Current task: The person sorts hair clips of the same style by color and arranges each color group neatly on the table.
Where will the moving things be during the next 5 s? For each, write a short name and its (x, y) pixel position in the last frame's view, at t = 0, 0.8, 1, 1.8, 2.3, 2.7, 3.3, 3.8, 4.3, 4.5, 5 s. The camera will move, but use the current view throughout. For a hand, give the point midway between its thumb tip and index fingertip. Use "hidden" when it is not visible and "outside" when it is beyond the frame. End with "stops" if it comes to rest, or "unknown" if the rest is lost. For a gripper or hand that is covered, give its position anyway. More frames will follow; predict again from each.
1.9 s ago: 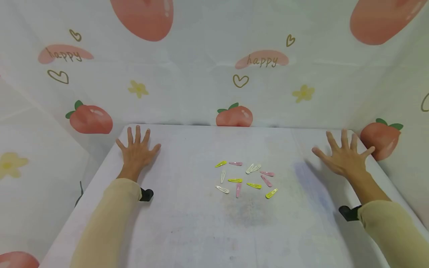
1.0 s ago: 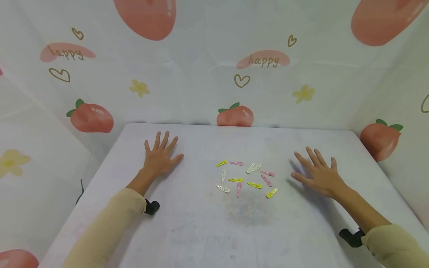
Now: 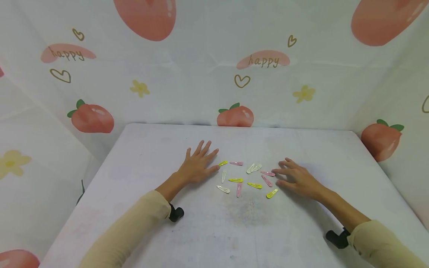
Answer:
pink hair clip: (236, 163) (236, 163) (236, 163) (236, 164) (237, 163) (221, 160) (185, 167) stops
pink hair clip: (267, 173) (267, 175) (268, 173) (267, 171) (267, 171) (267, 171) (267, 171) (257, 166) (219, 164) (208, 165) (192, 168)
right hand: (274, 179) (269, 179) (268, 176) (266, 173) (266, 173) (266, 173) (266, 173) (256, 168) (218, 166) (206, 166) (189, 169)

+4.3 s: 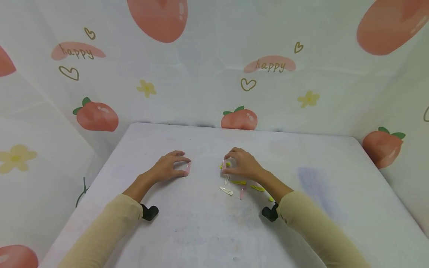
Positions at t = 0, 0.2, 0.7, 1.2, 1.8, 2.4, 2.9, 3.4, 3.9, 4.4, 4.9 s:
pink hair clip: (223, 165) (212, 166) (196, 168) stops
pink hair clip: (270, 184) (270, 184) (270, 184) (270, 184) (270, 184) (270, 183) (270, 183) (244, 172) (218, 166) (206, 168) (204, 169)
right hand: (222, 168) (210, 167) (193, 170) (196, 168) (258, 175) (268, 185) (266, 184) (241, 172) (216, 167) (202, 170) (200, 170)

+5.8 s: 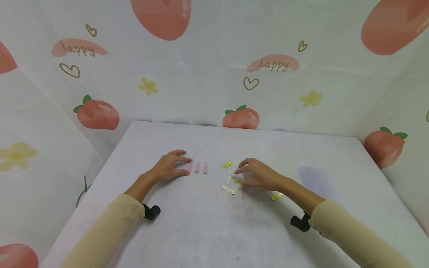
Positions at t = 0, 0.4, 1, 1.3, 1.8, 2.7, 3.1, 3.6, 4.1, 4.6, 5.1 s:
pink hair clip: (244, 191) (244, 192) (245, 193) (243, 192) (243, 192) (215, 168) stops
right hand: (236, 182) (243, 191) (247, 197) (246, 196) (240, 193) (211, 170) (209, 170) (216, 168) (258, 176) (278, 191) (275, 191)

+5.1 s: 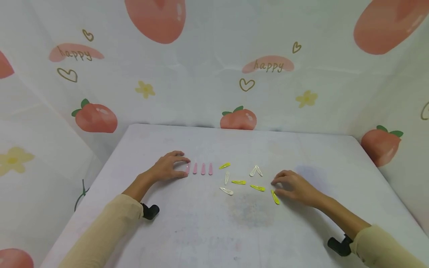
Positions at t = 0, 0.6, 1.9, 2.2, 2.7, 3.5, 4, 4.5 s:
yellow hair clip: (225, 165) (225, 165) (227, 166) (228, 169) (224, 168) (206, 173) (184, 183) (185, 184)
yellow hair clip: (276, 197) (274, 196) (275, 195) (275, 195) (274, 195) (274, 195) (273, 194) (250, 182)
left hand: (185, 169) (188, 167) (222, 168) (221, 168) (221, 167) (204, 174) (182, 184) (181, 185)
right hand: (272, 191) (273, 199) (272, 198) (272, 198) (272, 198) (272, 198) (271, 197) (247, 186)

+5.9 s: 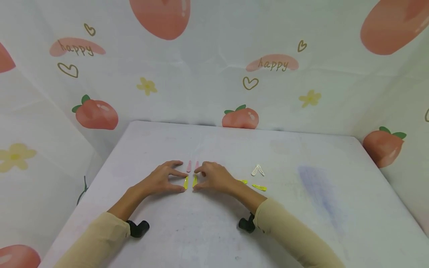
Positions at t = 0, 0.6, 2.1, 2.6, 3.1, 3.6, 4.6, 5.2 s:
yellow hair clip: (259, 188) hidden (256, 185) (216, 182) (204, 183) stops
right hand: (192, 183) (238, 183) (252, 189) (213, 184) (199, 187) (223, 181) (238, 183) (233, 181)

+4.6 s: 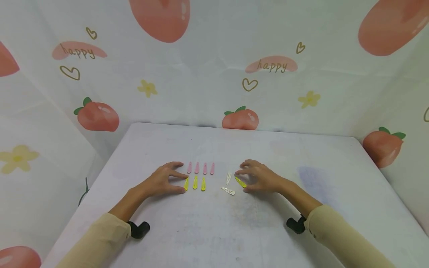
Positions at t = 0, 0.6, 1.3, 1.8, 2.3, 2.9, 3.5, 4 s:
yellow hair clip: (241, 182) (237, 179) (211, 184) stops
right hand: (239, 184) (233, 182) (207, 187) (207, 187) (244, 175) (259, 175) (263, 181) (258, 174)

